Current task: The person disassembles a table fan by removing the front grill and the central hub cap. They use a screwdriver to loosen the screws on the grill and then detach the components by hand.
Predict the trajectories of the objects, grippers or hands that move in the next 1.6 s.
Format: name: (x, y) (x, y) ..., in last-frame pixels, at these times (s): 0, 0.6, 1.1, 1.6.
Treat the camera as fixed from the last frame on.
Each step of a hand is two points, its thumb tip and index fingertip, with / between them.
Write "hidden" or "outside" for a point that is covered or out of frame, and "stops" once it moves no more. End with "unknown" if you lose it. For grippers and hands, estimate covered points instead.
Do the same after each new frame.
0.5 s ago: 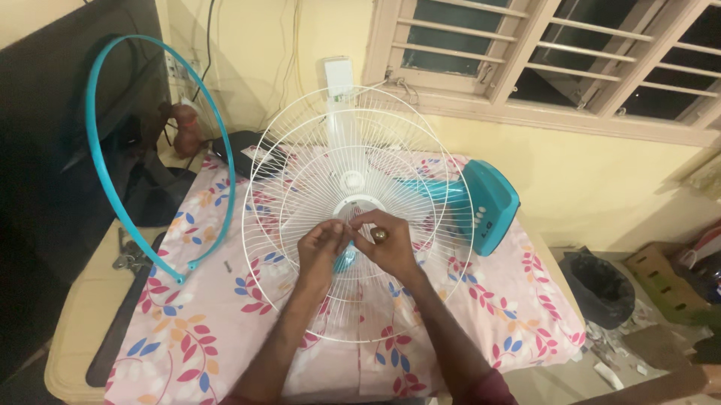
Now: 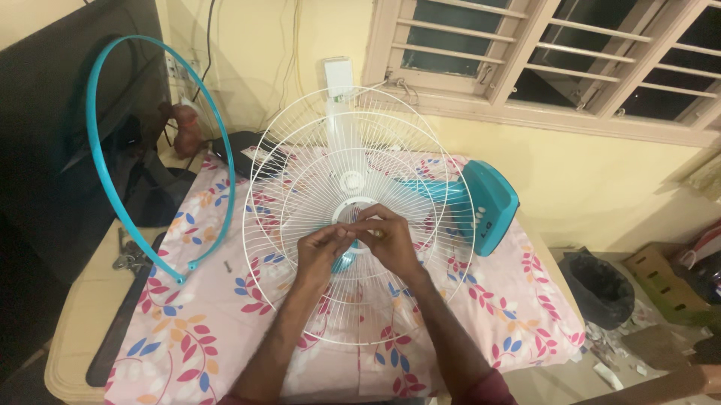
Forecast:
yellow-handled screwdriver: (380, 233) (388, 224) (393, 229) (530, 319)
left hand: (341, 233)/(347, 228) (354, 240)/(358, 238) (341, 231)/(347, 228) (345, 234)/(350, 232)
right hand: (352, 234)/(346, 222) (358, 241)/(368, 234) (367, 230)/(369, 223) (478, 295)/(480, 295)

